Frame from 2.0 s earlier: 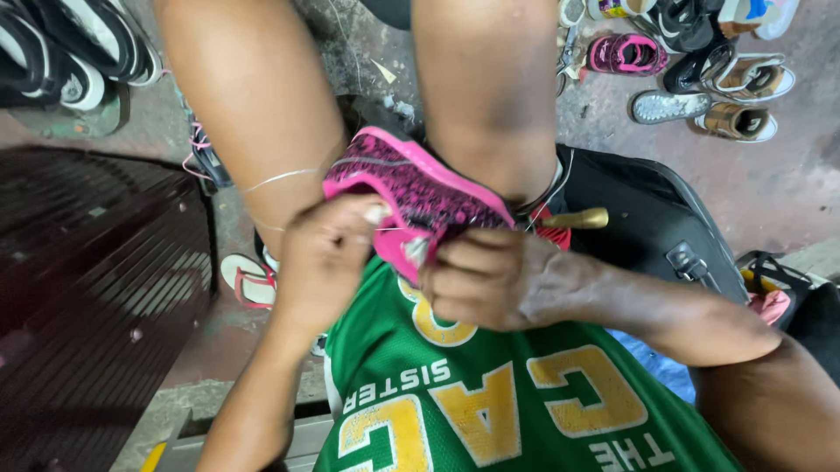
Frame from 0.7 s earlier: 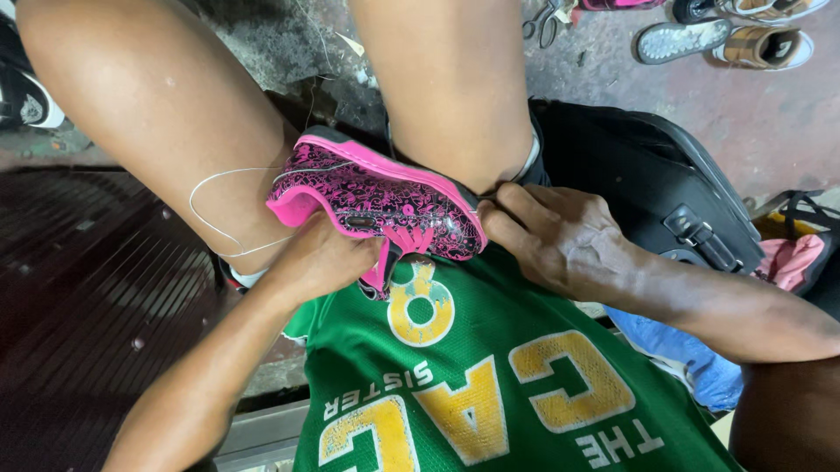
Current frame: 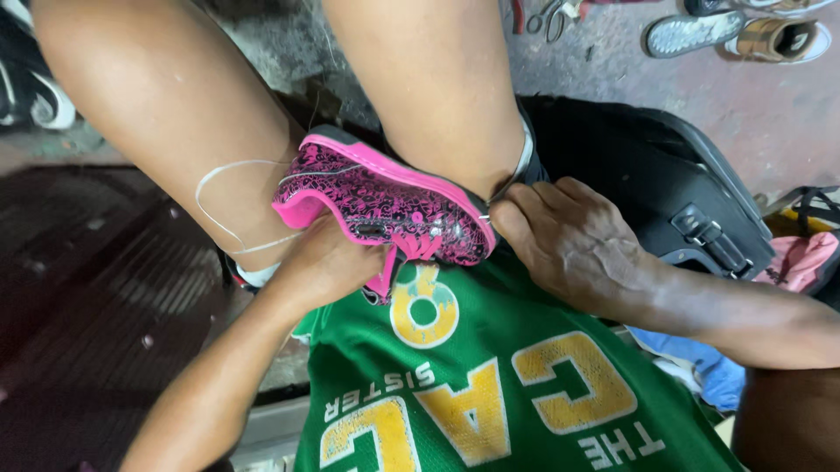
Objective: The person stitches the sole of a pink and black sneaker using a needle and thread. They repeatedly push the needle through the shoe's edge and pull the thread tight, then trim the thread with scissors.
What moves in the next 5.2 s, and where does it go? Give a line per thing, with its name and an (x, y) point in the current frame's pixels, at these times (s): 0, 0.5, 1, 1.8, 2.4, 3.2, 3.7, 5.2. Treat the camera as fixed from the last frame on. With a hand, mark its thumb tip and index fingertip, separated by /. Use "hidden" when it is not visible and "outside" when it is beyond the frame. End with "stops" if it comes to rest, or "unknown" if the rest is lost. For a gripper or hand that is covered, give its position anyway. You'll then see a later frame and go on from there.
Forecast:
pink and black sneaker: (387, 205) (390, 199) (368, 192) (362, 192) (360, 193) (392, 201) (392, 201) (396, 208)
wooden-handled stitching awl: (491, 215) (547, 185) (579, 189) (567, 216) (544, 218) (516, 220) (518, 215) (501, 230)
white thread: (201, 199) (208, 195) (212, 193) (218, 193) (218, 194) (244, 186) (240, 229) (240, 200)
left hand: (388, 242)/(399, 224) (379, 237)/(387, 223) (515, 242)/(497, 217) (493, 249)/(530, 172) (526, 266)/(508, 121) (351, 244)/(332, 242) (141, 251)/(144, 265) (365, 249)/(318, 270)
right hand: (516, 230)/(504, 215) (510, 208)/(587, 189) (528, 214)/(597, 190) (531, 232)/(536, 225) (610, 163)/(595, 166) (479, 265)/(493, 191) (475, 257)/(487, 187) (465, 227)/(475, 236)

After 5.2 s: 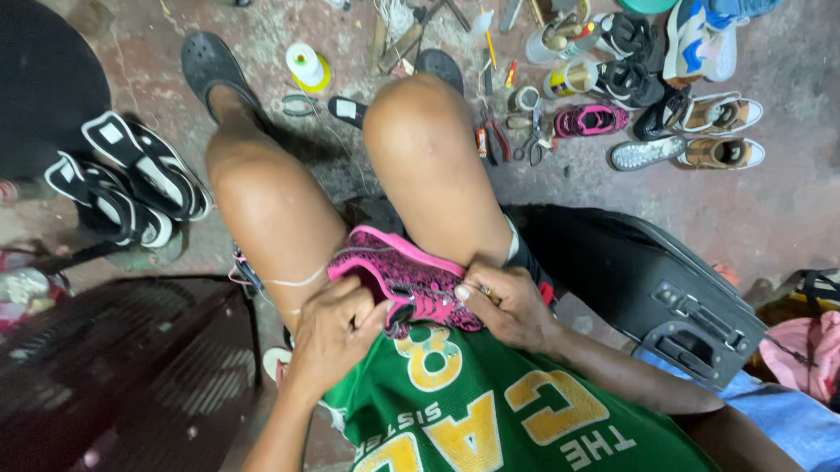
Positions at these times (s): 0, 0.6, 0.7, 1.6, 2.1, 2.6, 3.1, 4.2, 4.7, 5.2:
pink and black sneaker: (409, 279) (408, 275) (405, 269) (352, 215) (351, 213) (335, 204) (351, 178) (334, 205) (383, 204) (382, 205)
wooden-handled stitching awl: (484, 291) (496, 278) (503, 270) (509, 237) (462, 220) (465, 200) (469, 180) (483, 187) (467, 197) (463, 199)
white thread: (299, 281) (291, 294) (293, 289) (290, 280) (290, 280) (290, 280) (244, 241) (250, 250) (258, 250) (263, 250)
left hand: (387, 309)/(353, 325) (449, 310)/(408, 301) (441, 286)/(402, 290) (424, 249)/(399, 227) (426, 247)/(398, 219) (420, 239)/(407, 220) (155, 279)/(139, 287) (339, 241)/(331, 237) (380, 221)/(389, 206) (388, 221)/(387, 209)
right hand: (460, 293)/(469, 299) (476, 277)/(486, 291) (486, 266)/(492, 282) (481, 231)/(460, 212) (486, 234)/(460, 214) (441, 214)/(439, 204) (447, 191)/(453, 179) (404, 272)/(380, 271) (478, 208)/(471, 196) (499, 236)/(469, 212)

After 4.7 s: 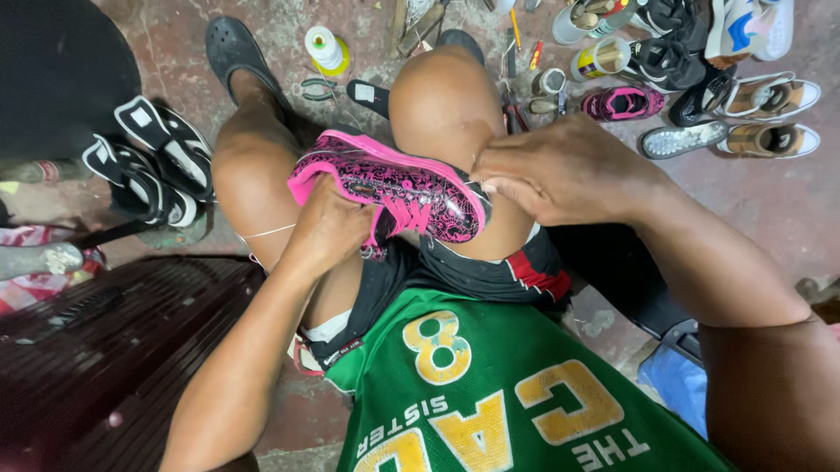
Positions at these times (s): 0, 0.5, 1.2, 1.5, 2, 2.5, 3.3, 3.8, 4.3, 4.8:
pink and black sneaker: (391, 187) (391, 189) (391, 191) (387, 191) (390, 182) (370, 177) (363, 187) (364, 185) (393, 199) (387, 201)
wooden-handled stitching awl: (475, 181) (473, 183) (473, 191) (489, 183) (559, 168) (539, 194) (483, 220) (521, 229) (542, 222) (495, 228)
white thread: (269, 232) (274, 232) (275, 231) (273, 231) (484, 191) (301, 225) (298, 230) (301, 227) (330, 228) (269, 229)
left hand: (387, 205)/(397, 190) (397, 206)/(397, 194) (397, 213)/(399, 191) (385, 212)/(386, 204) (373, 211)/(362, 196) (453, 189)/(450, 168) (493, 272)/(461, 140) (503, 263)/(458, 133) (341, 239)/(322, 210) (163, 215)/(147, 260)
right hand: (487, 192)/(480, 180) (510, 223)/(479, 197) (484, 198)/(473, 174) (474, 202)/(517, 179) (517, 187)/(568, 158) (517, 215)/(505, 181) (474, 229)/(481, 220) (548, 238)/(531, 232) (517, 256)/(521, 192) (454, 265)/(466, 203)

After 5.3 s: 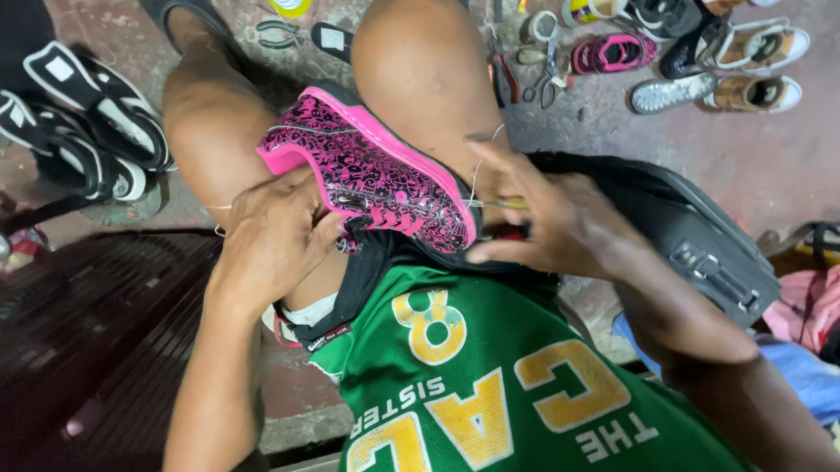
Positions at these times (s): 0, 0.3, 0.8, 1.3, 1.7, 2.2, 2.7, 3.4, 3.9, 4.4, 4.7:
pink and black sneaker: (374, 177) (376, 178) (374, 173) (347, 151) (373, 170) (378, 177) (374, 177) (367, 174) (380, 178) (388, 192) (355, 199)
wooden-handled stitching awl: (507, 203) (526, 200) (536, 174) (440, 192) (484, 160) (552, 212) (480, 231) (474, 237) (509, 217) (530, 188) (511, 207)
white thread: (223, 207) (240, 212) (245, 203) (228, 197) (237, 198) (274, 196) (267, 197) (267, 197) (267, 197) (322, 240) (310, 240)
left hand: (343, 218)/(329, 199) (345, 199)/(340, 196) (356, 216)/(362, 195) (370, 220)/(363, 192) (363, 228)/(366, 200) (437, 255)/(418, 219) (438, 251)/(420, 215) (440, 246)/(406, 209) (332, 224)/(329, 208) (324, 249)/(292, 240) (269, 246)/(268, 251)
right hand: (475, 262)/(477, 140) (493, 246)/(486, 149) (519, 170)/(517, 185) (399, 179)/(423, 189) (451, 161)/(455, 173) (531, 203)/(511, 184) (508, 233)/(476, 212) (496, 216)/(473, 208) (491, 216)/(497, 207) (496, 204)/(496, 191) (439, 238)/(437, 165)

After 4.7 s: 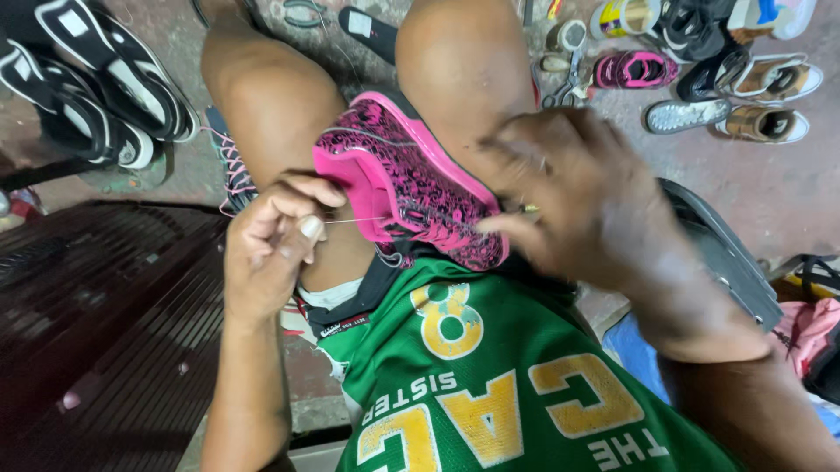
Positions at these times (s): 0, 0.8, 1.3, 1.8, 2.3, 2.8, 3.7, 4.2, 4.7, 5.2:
pink and black sneaker: (409, 184) (424, 210) (430, 209) (427, 209) (428, 207) (453, 204) (427, 198) (411, 192) (412, 194) (432, 190)
wooden-handled stitching awl: (528, 207) (528, 207) (509, 234) (501, 240) (519, 234) (582, 224) (572, 248) (531, 236) (584, 178) (521, 253)
white thread: (354, 220) (301, 221) (317, 215) (320, 216) (314, 210) (536, 230) (367, 231) (349, 226) (357, 228) (351, 232)
left hand: (313, 222)/(309, 227) (428, 247)/(431, 232) (439, 238)/(443, 220) (438, 236)/(444, 218) (435, 245)/(439, 217) (422, 245)/(417, 239) (515, 259)/(546, 207) (527, 280)/(524, 171) (538, 276)/(519, 156) (503, 270)/(539, 224)
right hand: (486, 229)/(494, 158) (462, 312)/(450, 299) (532, 238)/(532, 227) (531, 245)/(528, 233) (523, 242)/(553, 217) (556, 231)/(617, 218) (556, 260)/(561, 252) (507, 251)/(518, 234) (569, 183)/(578, 162) (543, 264)/(537, 233)

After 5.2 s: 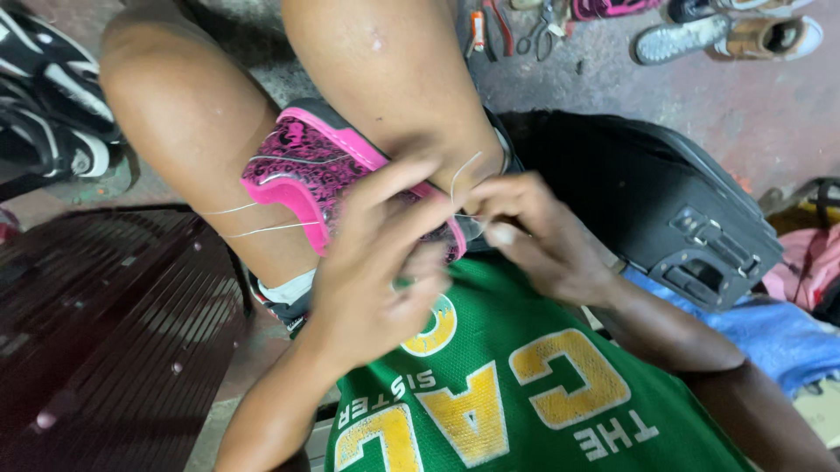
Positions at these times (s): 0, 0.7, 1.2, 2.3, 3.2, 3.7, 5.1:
pink and black sneaker: (322, 173) (362, 189) (360, 191) (343, 184) (364, 196) (366, 197) (328, 185)
wooden-handled stitching awl: (483, 220) (488, 221) (501, 212) (442, 199) (494, 232) (485, 240) (500, 237)
white thread: (260, 228) (214, 217) (220, 209) (219, 201) (250, 213) (250, 213) (297, 239)
left hand: (426, 254)/(443, 200) (84, 231)/(72, 266) (331, 234)/(312, 224) (333, 228)/(299, 247) (426, 269)/(404, 222) (430, 265)/(409, 222) (288, 270)/(270, 250)
right hand: (492, 234)/(481, 200) (436, 256)/(448, 187) (490, 257)/(472, 170) (427, 201)/(446, 215) (515, 240)/(492, 225) (508, 252)/(482, 232) (377, 299)/(352, 272)

